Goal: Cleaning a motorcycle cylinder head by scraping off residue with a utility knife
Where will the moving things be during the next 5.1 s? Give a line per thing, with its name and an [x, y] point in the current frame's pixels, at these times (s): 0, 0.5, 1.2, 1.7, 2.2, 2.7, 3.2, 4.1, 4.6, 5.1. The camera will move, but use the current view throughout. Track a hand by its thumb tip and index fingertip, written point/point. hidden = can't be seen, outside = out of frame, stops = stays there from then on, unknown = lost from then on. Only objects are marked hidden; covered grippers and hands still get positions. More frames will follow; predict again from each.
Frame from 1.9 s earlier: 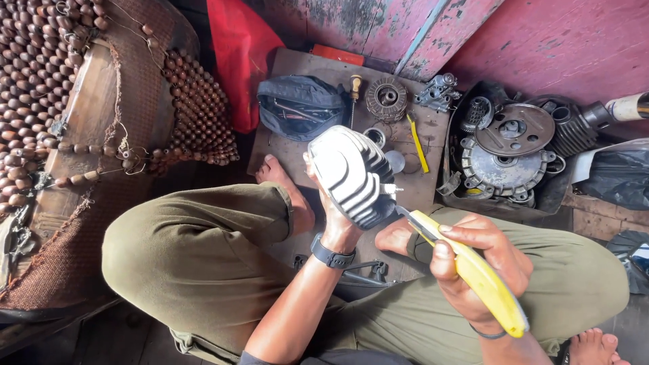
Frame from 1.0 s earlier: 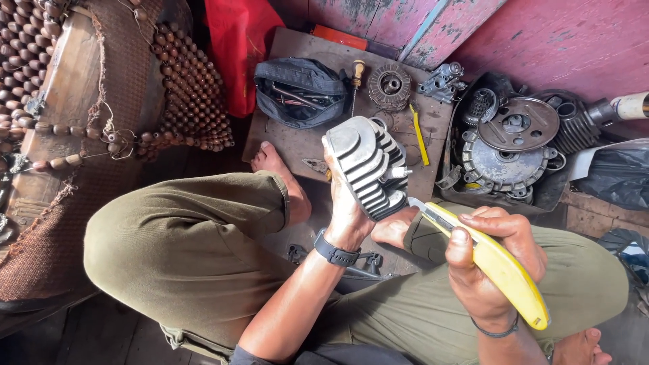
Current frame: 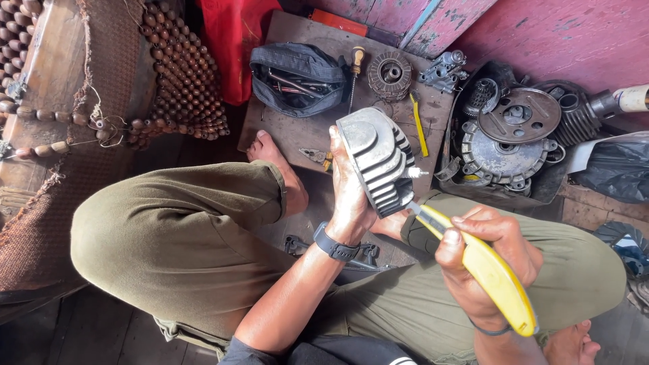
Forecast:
yellow and grey utility knife: [482, 264] [462, 270] [450, 276] [453, 270] [461, 265] [446, 272] [445, 275] [435, 271] [441, 273] [452, 272]
left hand: [331, 137]/[368, 125] [329, 135]/[369, 130] [329, 136]/[369, 130] [332, 137]/[371, 130] [328, 139]/[372, 132] [327, 138]/[370, 132] [323, 140]/[370, 135] [320, 141]/[372, 140] [324, 142]/[372, 139] [334, 139]/[375, 131]
right hand: [449, 232]/[463, 232] [435, 236]/[448, 237] [428, 243]/[440, 241] [428, 240]/[443, 241] [433, 233]/[447, 237] [420, 242]/[438, 244] [419, 241]/[437, 243] [413, 240]/[438, 249] [415, 236]/[437, 248] [427, 234]/[447, 243]

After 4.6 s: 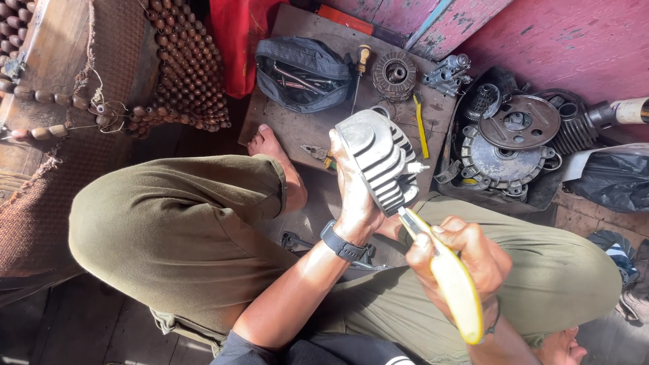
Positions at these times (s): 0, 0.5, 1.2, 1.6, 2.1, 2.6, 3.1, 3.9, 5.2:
finned silver cylinder head: [378, 160] [389, 163] [390, 163] [390, 163] [389, 164] [389, 164] [390, 165] [385, 162] [374, 161]
yellow and grey utility knife: [448, 272] [459, 272] [477, 264] [477, 265] [466, 272] [485, 266] [479, 269] [463, 270] [523, 249]
left hand: [332, 137]/[380, 135] [343, 134]/[383, 128] [346, 133]/[386, 129] [346, 133]/[386, 128] [346, 131]/[387, 130] [345, 131]/[386, 128] [348, 134]/[389, 129] [347, 133]/[391, 126] [345, 133]/[393, 124]
right hand: [424, 234]/[445, 247] [435, 233]/[455, 243] [445, 226]/[462, 241] [446, 228]/[465, 246] [440, 233]/[461, 253] [459, 225]/[477, 241] [455, 228]/[471, 244] [436, 238]/[454, 249] [494, 228]/[513, 221]

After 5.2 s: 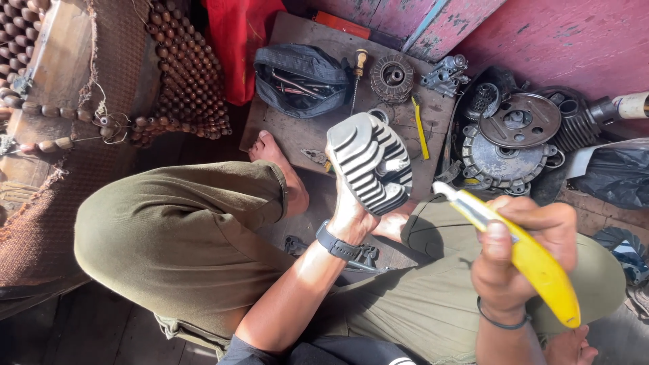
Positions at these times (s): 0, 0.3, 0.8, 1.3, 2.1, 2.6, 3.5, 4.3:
finned silver cylinder head: [369, 163] [367, 162] [378, 176] [364, 179] [373, 183] [386, 168] [378, 149] [383, 151]
yellow and grey utility knife: [515, 246] [518, 228] [550, 247] [545, 242] [531, 240] [481, 218] [487, 257] [519, 271]
left hand: [339, 137]/[386, 127] [337, 132]/[386, 120] [334, 157]/[394, 141] [333, 131]/[390, 119] [340, 129]/[387, 123] [350, 138]/[394, 135] [348, 137]/[386, 127] [351, 141]/[366, 122]
right hand: [486, 227]/[505, 219] [502, 228]/[514, 199] [521, 229]/[562, 215] [511, 221]/[548, 210] [501, 220]/[524, 200] [444, 205]/[480, 168] [457, 230]/[474, 214] [466, 246]/[480, 227]

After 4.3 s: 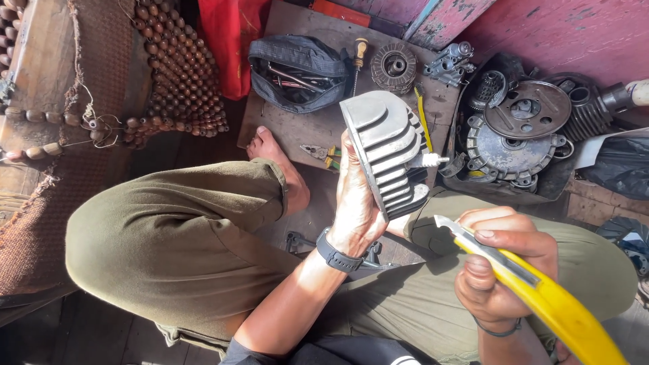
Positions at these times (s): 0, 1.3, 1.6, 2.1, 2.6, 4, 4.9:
finned silver cylinder head: [386, 152] [396, 158] [397, 158] [400, 159] [403, 161] [386, 153] [371, 148]
yellow and grey utility knife: [532, 287] [500, 289] [515, 286] [535, 285] [532, 286] [548, 262] [528, 231]
left hand: [352, 143]/[368, 121] [360, 144]/[365, 126] [362, 146]/[366, 126] [364, 146]/[370, 128] [369, 149]/[370, 126] [350, 145]/[364, 129] [337, 141]/[356, 120]
right hand: [475, 259]/[490, 237] [447, 237]/[470, 234] [454, 232]/[476, 230] [472, 242]/[495, 232] [468, 239]/[492, 232] [482, 237]/[495, 219] [511, 250]/[531, 235]

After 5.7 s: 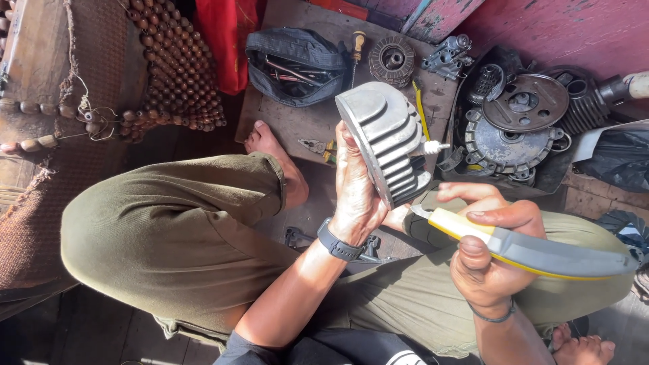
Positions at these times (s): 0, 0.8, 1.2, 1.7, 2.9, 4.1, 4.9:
finned silver cylinder head: [383, 143] [388, 147] [388, 146] [385, 147] [373, 157] [371, 153] [368, 148]
yellow and grey utility knife: [519, 249] [520, 249] [513, 243] [505, 263] [489, 286] [502, 270] [426, 242]
left hand: [348, 136]/[363, 120] [354, 141]/[361, 121] [352, 141]/[364, 121] [348, 144]/[356, 123] [347, 153]/[347, 128] [367, 154]/[379, 139] [358, 138]/[374, 130]
right hand: [473, 239]/[484, 220] [464, 232]/[481, 224] [465, 227]/[480, 223] [453, 239]/[470, 230] [435, 248]/[457, 247] [454, 249]/[474, 233] [388, 220]/[413, 211]

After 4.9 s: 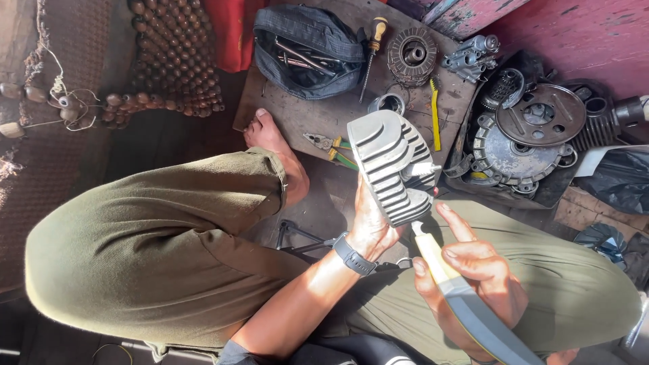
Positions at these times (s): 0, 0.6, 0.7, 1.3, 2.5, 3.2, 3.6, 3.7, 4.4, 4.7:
finned silver cylinder head: [392, 167] [379, 183] [383, 187] [387, 190] [403, 196] [388, 197] [387, 206] [390, 206] stops
yellow and grey utility knife: [464, 300] [525, 292] [533, 286] [535, 292] [543, 305] [544, 314] [519, 328] [520, 329] [526, 331] [528, 324]
left hand: [384, 156]/[400, 147] [378, 160]/[392, 148] [374, 162]/[389, 150] [335, 173]/[348, 165] [336, 178]/[353, 169] [329, 178]/[348, 170] [326, 183]/[346, 174] stops
right hand: [419, 264]/[452, 262] [469, 273]/[493, 257] [473, 276]/[497, 258] [474, 278]/[491, 264] [478, 285]/[500, 275] [496, 314]/[510, 288] [451, 311]/[476, 294] [453, 311]/[478, 295] [455, 310]/[481, 293] [458, 308]/[484, 292]

